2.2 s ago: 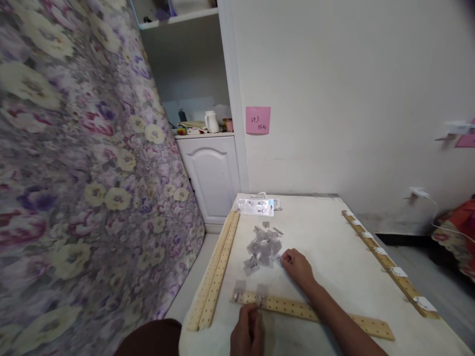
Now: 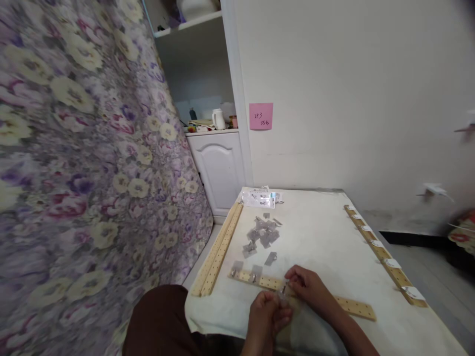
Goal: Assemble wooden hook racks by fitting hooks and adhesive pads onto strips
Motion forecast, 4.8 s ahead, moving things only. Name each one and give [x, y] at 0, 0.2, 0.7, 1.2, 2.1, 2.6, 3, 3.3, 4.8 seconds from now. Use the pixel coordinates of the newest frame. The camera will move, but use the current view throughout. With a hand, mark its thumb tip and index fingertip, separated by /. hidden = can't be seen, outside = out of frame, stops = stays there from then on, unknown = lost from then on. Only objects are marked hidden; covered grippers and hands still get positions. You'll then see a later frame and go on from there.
clear adhesive hook: [284, 290] [279, 284] [269, 272] [270, 267] stops
left hand: [280, 295]/[275, 301] [278, 295]/[274, 299] [275, 291]/[274, 296] [274, 290]/[275, 294] [274, 290]/[277, 295] [274, 288]/[278, 296] [272, 288]/[277, 294] [272, 287]/[276, 295] [275, 284]/[278, 296]
right hand: [293, 284]/[288, 282] [290, 281]/[283, 278] [284, 276]/[276, 275] [283, 276]/[277, 274] [285, 279]/[277, 274] [283, 283]/[278, 273] stops

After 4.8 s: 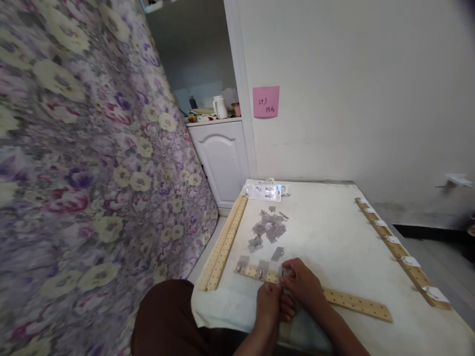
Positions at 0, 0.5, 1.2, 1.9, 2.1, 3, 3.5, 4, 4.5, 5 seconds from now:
perforated wooden strip: [310, 292] [310, 292] [310, 292] [306, 287] [306, 288] [295, 286] stops
clear adhesive hook: [283, 274] [282, 272] [280, 265] [275, 266] stops
clear adhesive hook: [278, 253] [278, 253] [278, 253] [278, 253] [278, 253] [278, 253] [284, 249] [288, 268] [285, 281] [285, 288]
left hand: [282, 281]/[285, 292] [284, 300]/[288, 290] [277, 306]/[282, 284] [273, 303]/[280, 293] [274, 304]/[280, 296] [272, 308]/[279, 301] [275, 305]/[280, 302] [284, 273]/[291, 282] [278, 271]/[278, 281] [278, 279]/[275, 283]
right hand: [287, 280]/[284, 269] [286, 279]/[285, 268] [285, 279]/[285, 268] [307, 296]/[303, 281] [305, 293]/[302, 286] [294, 264]/[292, 264] [293, 250]/[292, 253] [297, 281]/[295, 289] [300, 296]/[288, 296] [300, 280]/[293, 276]

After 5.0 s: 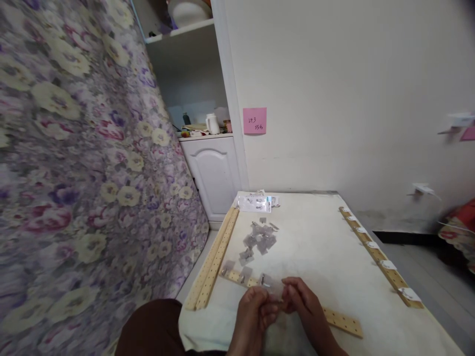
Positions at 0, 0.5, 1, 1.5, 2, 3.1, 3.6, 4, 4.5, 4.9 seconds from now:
clear adhesive hook: [275, 299] [282, 302] [284, 293] stops
left hand: [269, 290]/[266, 295] [282, 306]/[281, 315] [283, 300]/[287, 312] [282, 300]/[287, 309] [282, 296]/[287, 309] [283, 294]/[287, 309] [283, 292]/[286, 309] [282, 292]/[286, 309] [282, 296]/[287, 309] [284, 297]/[287, 310]
right hand: [289, 290]/[283, 286] [290, 294]/[284, 287] [290, 284]/[281, 281] [289, 284]/[281, 280] [290, 282]/[281, 278] [288, 285]/[281, 279] [285, 287]/[282, 280] [285, 288]/[282, 280] [283, 290]/[282, 280] [285, 283]/[284, 277]

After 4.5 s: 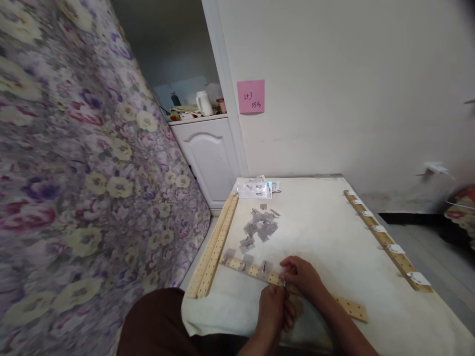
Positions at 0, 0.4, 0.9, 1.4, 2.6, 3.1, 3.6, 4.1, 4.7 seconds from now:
clear adhesive hook: hidden hidden hidden [246, 238] [288, 257] [305, 273] [307, 275] [305, 277] [300, 280]
left hand: [283, 283]/[288, 296] [285, 285]/[288, 297] [285, 291]/[285, 299] [244, 241]/[246, 243] [284, 253]/[282, 257] [297, 273]/[300, 275] [300, 276]/[301, 279] [300, 278]/[306, 280] [294, 273]/[294, 273]
right hand: [285, 277]/[282, 267] [286, 271]/[285, 264] [311, 274]/[306, 269] [309, 274]/[305, 269] [313, 266]/[308, 266] [311, 274]/[308, 268] [314, 270]/[308, 270] [311, 272]/[309, 276] [305, 285]/[303, 279]

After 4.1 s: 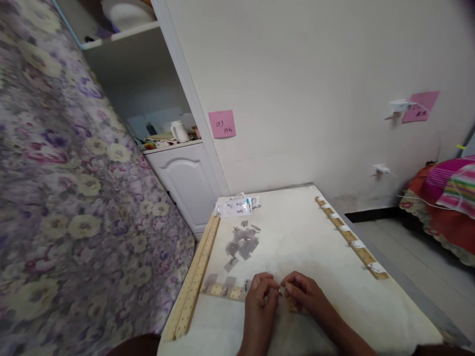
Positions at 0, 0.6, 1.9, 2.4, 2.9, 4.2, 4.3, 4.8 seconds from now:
clear adhesive hook: [281, 290] [277, 294] [294, 306] [293, 304] stops
left hand: [276, 292]/[281, 293] [271, 288]/[272, 288] [294, 315]/[285, 318] [294, 316]/[288, 322] [289, 307]/[288, 316] [246, 281]/[248, 277] [246, 283]/[249, 278] [242, 295]/[245, 291]
right hand: [286, 284]/[286, 289] [282, 299]/[281, 293] [294, 295]/[291, 295] [296, 294]/[287, 289] [293, 290]/[282, 285] stops

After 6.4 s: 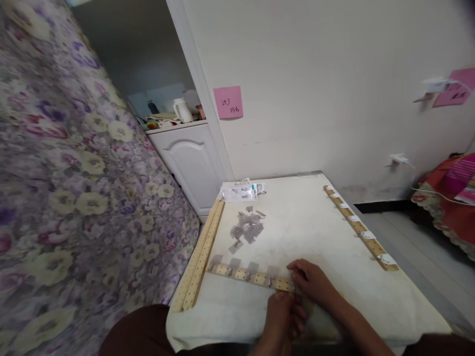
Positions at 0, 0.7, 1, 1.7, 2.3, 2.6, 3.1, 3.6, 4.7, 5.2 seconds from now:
clear adhesive hook: [235, 246] [235, 246] [235, 246] [235, 246] [235, 246] [235, 246] [233, 240] [238, 238] [331, 282] [333, 289]
left hand: [295, 293]/[300, 300] [294, 294]/[301, 301] [295, 294]/[301, 301] [297, 300]/[302, 306] [300, 307]/[303, 311] [275, 282]/[279, 288] [233, 244]/[236, 244] [238, 242]/[237, 247] [323, 298]/[323, 299] [337, 298]/[339, 306]
right hand: [297, 275]/[289, 270] [297, 280]/[289, 270] [296, 282]/[289, 271] [298, 277]/[293, 262] [322, 261]/[316, 261] [315, 268]/[313, 272] [312, 268]/[311, 272] [308, 261]/[307, 263] [331, 269]/[322, 264] [332, 278]/[323, 275]

